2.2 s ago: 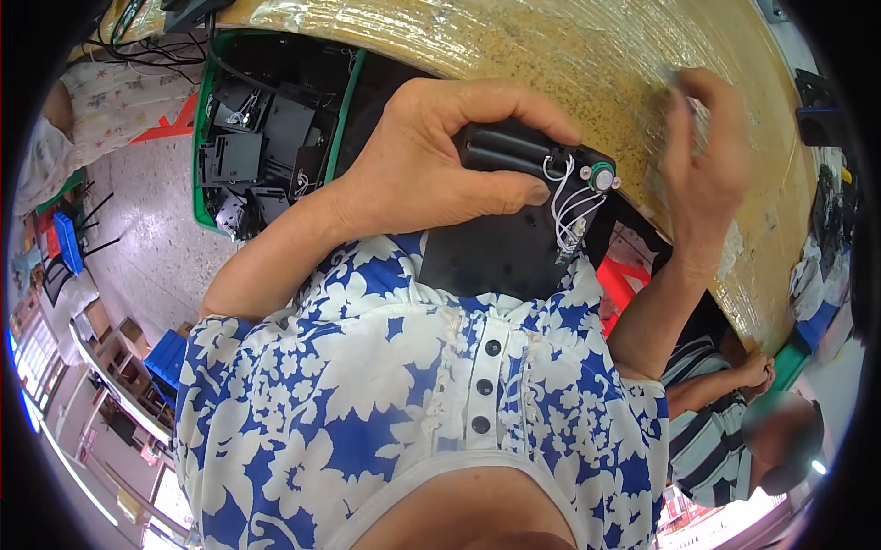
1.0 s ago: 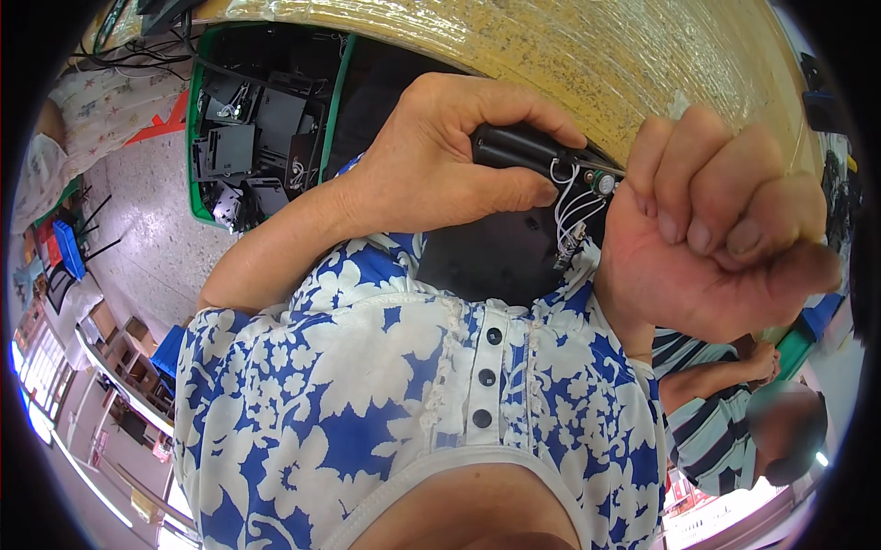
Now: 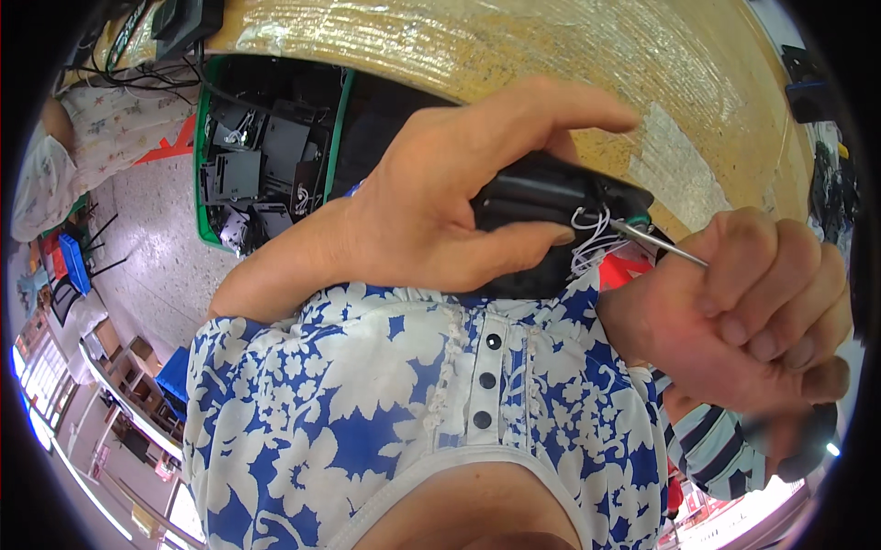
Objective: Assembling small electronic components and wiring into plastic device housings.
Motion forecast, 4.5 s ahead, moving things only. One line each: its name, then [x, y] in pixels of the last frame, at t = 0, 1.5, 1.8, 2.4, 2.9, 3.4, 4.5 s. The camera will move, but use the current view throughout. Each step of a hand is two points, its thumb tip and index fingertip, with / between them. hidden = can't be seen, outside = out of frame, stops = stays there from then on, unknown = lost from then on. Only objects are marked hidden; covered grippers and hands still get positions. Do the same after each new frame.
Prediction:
black plastic housing with white wires: [544, 220] [548, 209] [560, 207] [563, 198] [544, 179] [522, 195] [552, 169]
small blue-handled screwdriver: [681, 253] [661, 216] [658, 220] [651, 208] [647, 132] [632, 116] [656, 206]
left hand: [554, 238]/[607, 118] [547, 227]/[557, 185] [560, 217]/[558, 186] [561, 204]/[556, 175] [567, 152]/[575, 81] [563, 140]/[561, 78] [562, 182]/[573, 88]
right hand: [833, 367]/[782, 364] [604, 229]/[612, 199] [609, 234]/[627, 208] [606, 215]/[628, 208] [638, 129]/[615, 149] [623, 113]/[597, 126] [585, 238]/[600, 148]

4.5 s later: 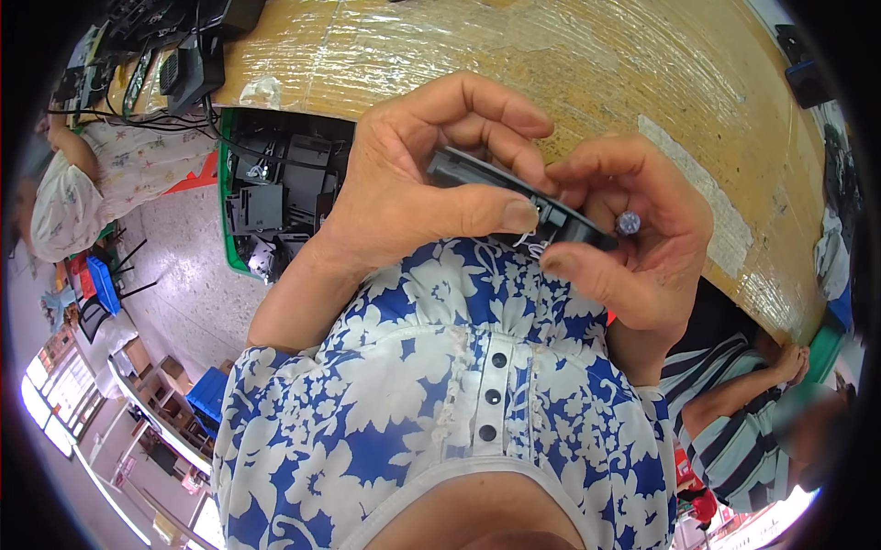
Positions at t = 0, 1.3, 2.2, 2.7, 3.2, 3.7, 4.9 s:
black plastic housing with white wires: [520, 199] outside outside outside outside outside outside
small blue-handled screwdriver: [628, 223] [657, 116] [675, 121] stops
left hand: [529, 211]/[536, 119] outside outside unknown
right hand: [554, 260]/[569, 172] [626, 110]/[639, 89] outside outside outside outside unknown

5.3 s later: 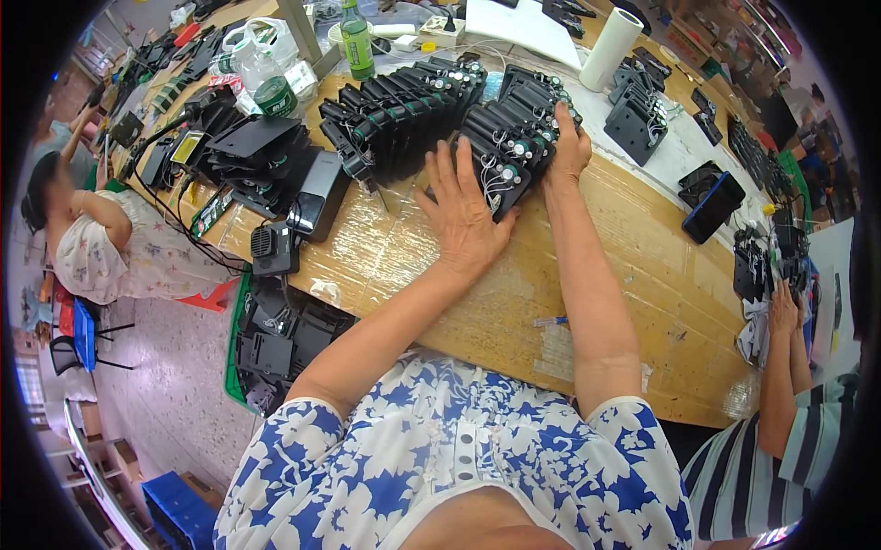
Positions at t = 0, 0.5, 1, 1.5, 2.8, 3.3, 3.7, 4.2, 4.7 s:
black plastic housing with white wires: [485, 181] [486, 181] [473, 176] [468, 180] [457, 198] [448, 196] [446, 190] [451, 196] [447, 204]
left hand: [511, 210]/[461, 142] [515, 205]/[452, 139] [517, 190]/[466, 126] [521, 199]/[485, 128] [456, 230]/[433, 184] [440, 234]/[428, 220] [441, 229]/[426, 216] [443, 230]/[430, 217] [428, 346]/[435, 334]
right hand: [559, 105]/[560, 115] [564, 99]/[538, 99] [571, 105]/[545, 100] [582, 113]/[576, 118] [596, 314]/[594, 308] [602, 298]/[599, 294] [600, 291]/[598, 288] [609, 290]/[605, 288] [520, 381]/[523, 370]

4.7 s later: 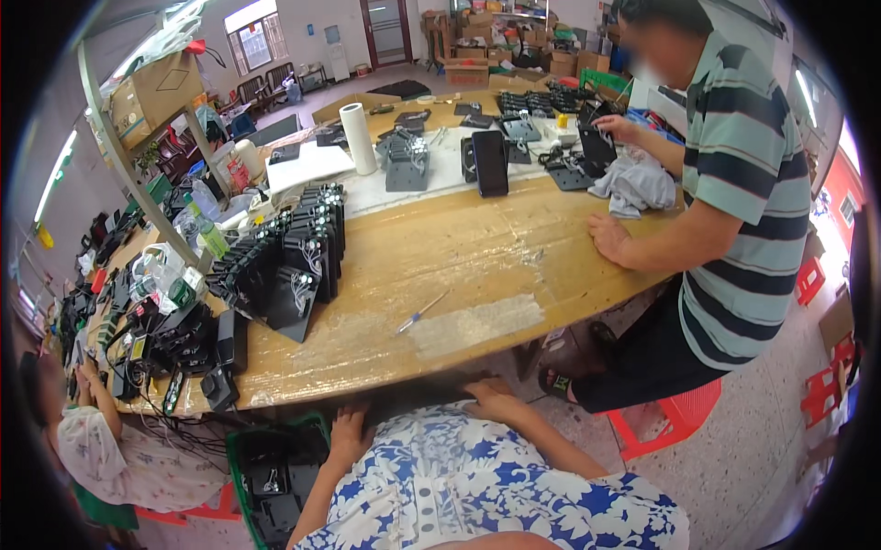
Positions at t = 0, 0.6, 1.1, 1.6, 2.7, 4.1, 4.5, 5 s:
black plastic housing with white wires: [289, 302] [289, 302] [289, 302] [289, 302] [289, 302] [292, 295] [297, 280] [300, 281]
left hand: [373, 427]/[371, 414] [369, 448]/[372, 449] [372, 456]/[370, 455] [375, 398]/[372, 388] [336, 354]/[329, 348] [312, 318]/[266, 282] [324, 290]/[274, 277] [325, 301]/[274, 273]
right hand: [460, 403]/[458, 395] [488, 394]/[491, 394] [468, 411]/[468, 408] [520, 142]/[532, 126] [449, 264]/[443, 260] [527, 148]/[533, 135] [458, 216]/[456, 203] [440, 256]/[435, 249]

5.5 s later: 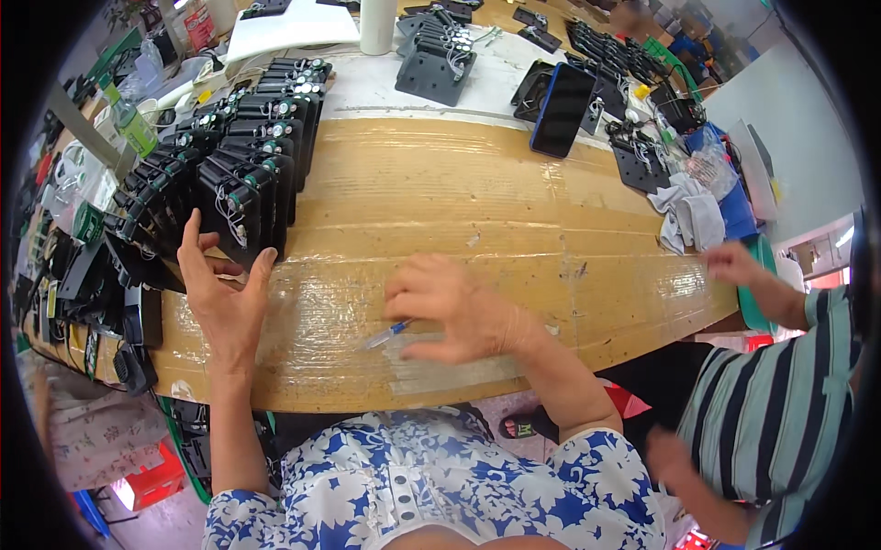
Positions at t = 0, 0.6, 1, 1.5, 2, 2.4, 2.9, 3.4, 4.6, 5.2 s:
small blue-handled screwdriver: [399, 327] [423, 292] [415, 271] [423, 268] [412, 275] [439, 274] [437, 274] [449, 249] [477, 105] [483, 111]
stack of wired black housings: [275, 131] [230, 157] stops
left hand: [262, 254]/[198, 209] [253, 283]/[228, 257] [164, 325]/[123, 322] [162, 276]/[130, 261] [169, 286]/[130, 278] [184, 269]/[133, 265] [182, 261]/[133, 256] [180, 274]/[128, 271] [170, 281]/[134, 269] [174, 282]/[137, 269]
right hand: [410, 340]/[402, 319] [425, 298]/[414, 281] [428, 275]/[404, 250] [429, 272]/[413, 246] [423, 279]/[416, 265] [423, 276]/[419, 259] [418, 275]/[421, 258] [450, 254]/[436, 232] [491, 106]/[490, 105] [500, 115]/[496, 110]

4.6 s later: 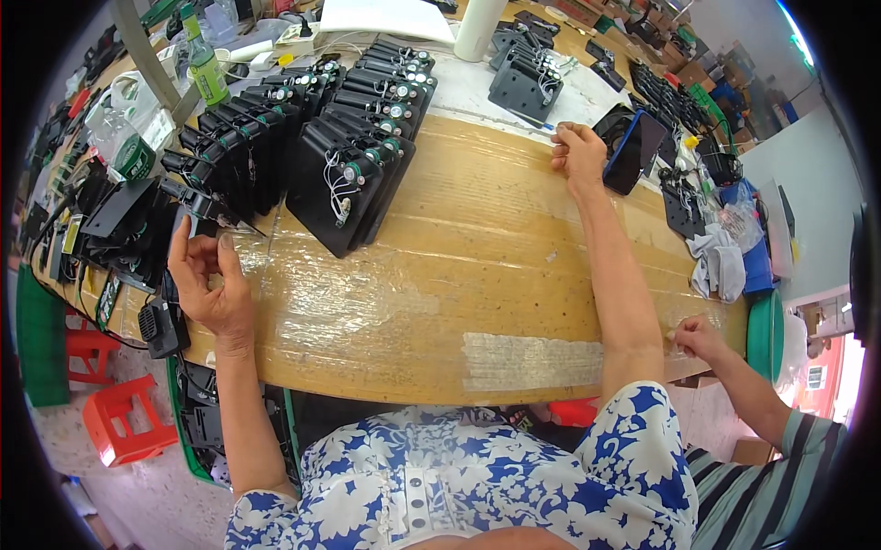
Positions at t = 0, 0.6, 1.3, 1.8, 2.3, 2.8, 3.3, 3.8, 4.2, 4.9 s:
small blue-handled screwdriver: [545, 126] [552, 133] [497, 219] [482, 211] [511, 196] [519, 193] [467, 227] stops
black plastic housing with white wires: [213, 429] [213, 429] [213, 429] [213, 429] [216, 411] [205, 416] [187, 410] [394, 324] [403, 361] [412, 361]
left hand: [223, 239]/[186, 217] [228, 240]/[190, 218] [229, 229]/[208, 214] [142, 393]/[146, 392] [218, 424]/[219, 433] [188, 423]/[188, 431] [221, 444]/[198, 456] [429, 400]/[430, 388] [382, 345]/[405, 291] [400, 356]/[406, 299]
right hand: [558, 130]/[556, 129] [566, 140]/[563, 134] [519, 212]/[513, 199] [490, 202]/[493, 182] [520, 191]/[523, 180] [529, 188]/[529, 175] [510, 358]/[481, 277] [464, 327]/[456, 293] [488, 328]/[468, 292] [430, 334]/[411, 327]

